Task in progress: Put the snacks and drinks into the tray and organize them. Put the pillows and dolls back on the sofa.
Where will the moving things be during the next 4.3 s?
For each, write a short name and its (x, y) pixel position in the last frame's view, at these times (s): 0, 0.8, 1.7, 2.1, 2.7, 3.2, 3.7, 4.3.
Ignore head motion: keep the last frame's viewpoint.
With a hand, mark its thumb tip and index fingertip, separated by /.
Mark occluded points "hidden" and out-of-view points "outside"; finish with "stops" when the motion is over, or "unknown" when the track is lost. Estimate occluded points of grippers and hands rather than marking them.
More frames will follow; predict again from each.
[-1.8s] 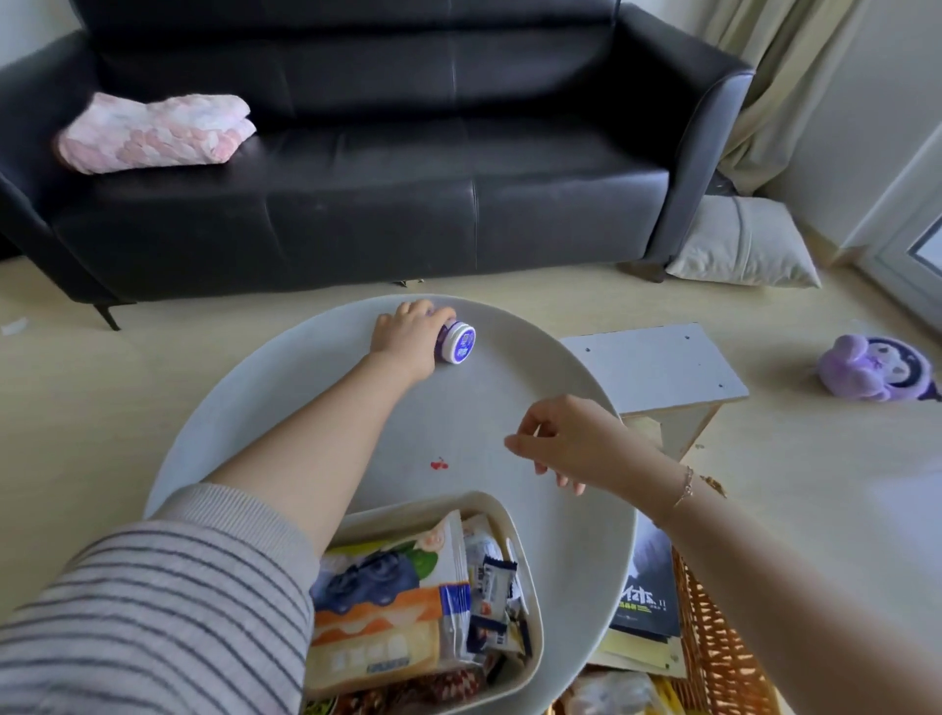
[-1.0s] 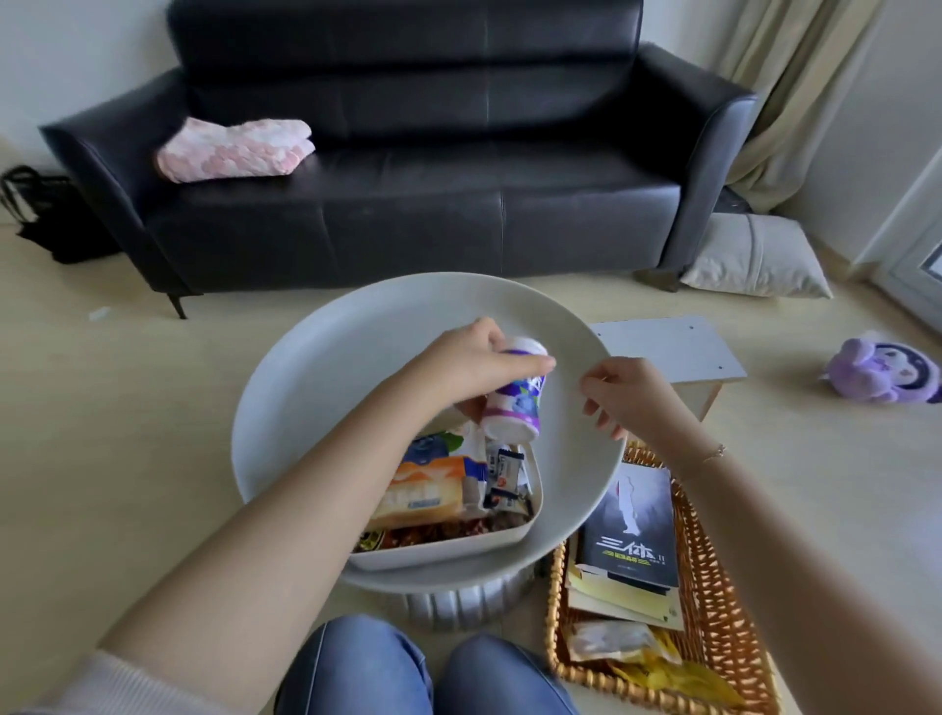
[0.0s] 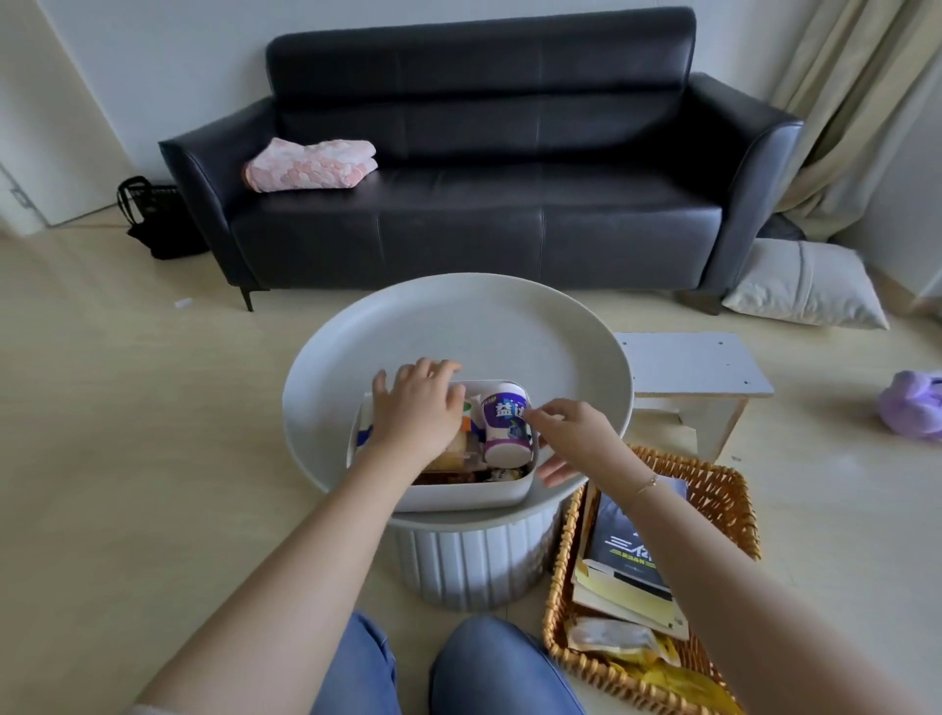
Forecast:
left hand: (458, 381)/(454, 364) (439, 392)/(440, 382) unknown
right hand: (524, 409)/(529, 420) (541, 421)/(533, 419) unknown

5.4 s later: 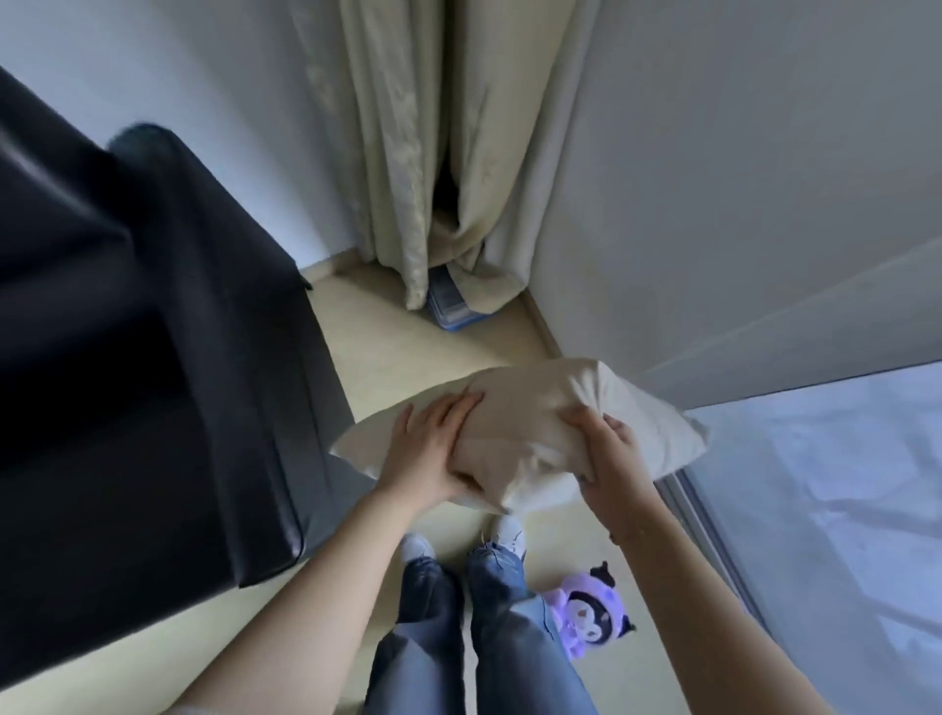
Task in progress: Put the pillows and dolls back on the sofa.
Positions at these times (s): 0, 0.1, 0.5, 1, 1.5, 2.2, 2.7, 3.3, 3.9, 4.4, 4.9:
beige square pillow: (518, 432) (522, 421) (397, 300) (3, 333) (64, 388) (115, 377) (85, 342) stops
purple plush doll: (586, 613) (586, 613) (586, 613) (586, 613) (586, 613) (586, 613) (586, 613) (586, 613) (586, 613) (575, 620) (553, 576)
left hand: (491, 492)/(474, 396) (471, 454)/(482, 385) (267, 266)/(319, 188) outside outside outside (168, 439)/(191, 412) (553, 656)/(561, 650) (557, 626)/(555, 605) (554, 606)/(549, 596) (518, 569)/(511, 580)
right hand: (557, 415)/(554, 421) (575, 410)/(573, 418) (514, 328)/(544, 224) outside outside (87, 335)/(80, 332) (318, 511)/(305, 505) outside/(647, 700) (601, 664)/(604, 661) (576, 638)/(576, 638) (582, 621)/(577, 616)

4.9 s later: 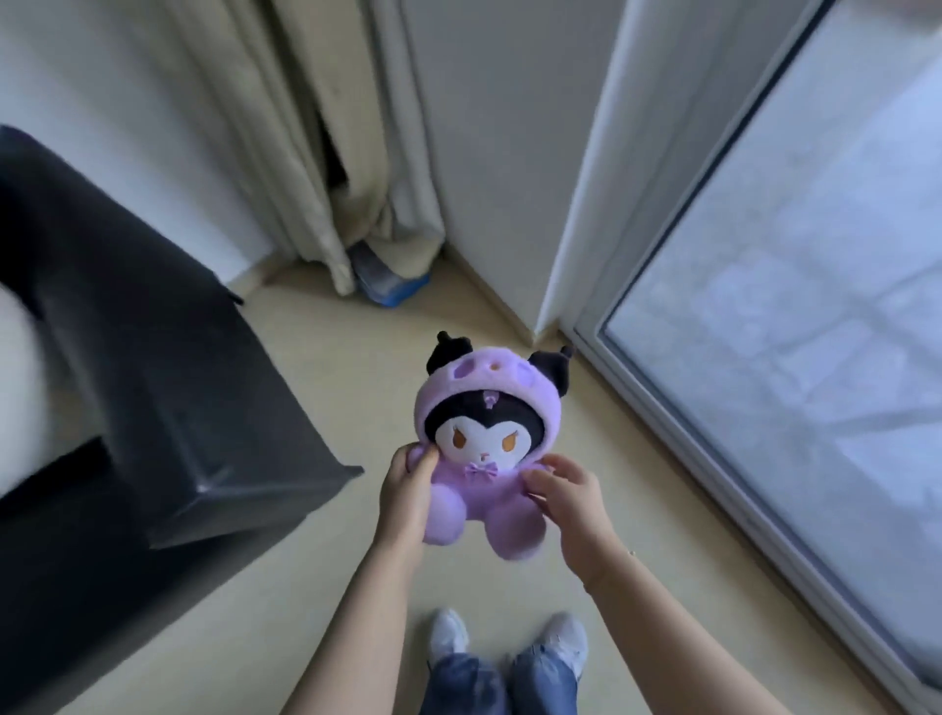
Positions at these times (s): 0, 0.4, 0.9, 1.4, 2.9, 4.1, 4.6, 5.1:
purple plush doll: (486, 447) (123, 373) outside (78, 447) hidden (100, 457) hidden hidden
small white stool: hidden hidden hidden hidden outside (457, 473) (457, 333) (455, 283)
left hand: (440, 441)/(437, 455) (42, 409)/(57, 401) outside (58, 467)/(64, 452) outside (448, 511)/(442, 501) (436, 355)/(424, 351) (439, 305)/(427, 300)
right hand: (527, 485)/(521, 482) (190, 415)/(194, 405) (3, 484)/outside (84, 465)/(101, 459) outside (520, 482)/(524, 479) (500, 362)/(507, 362) (494, 315)/(505, 318)

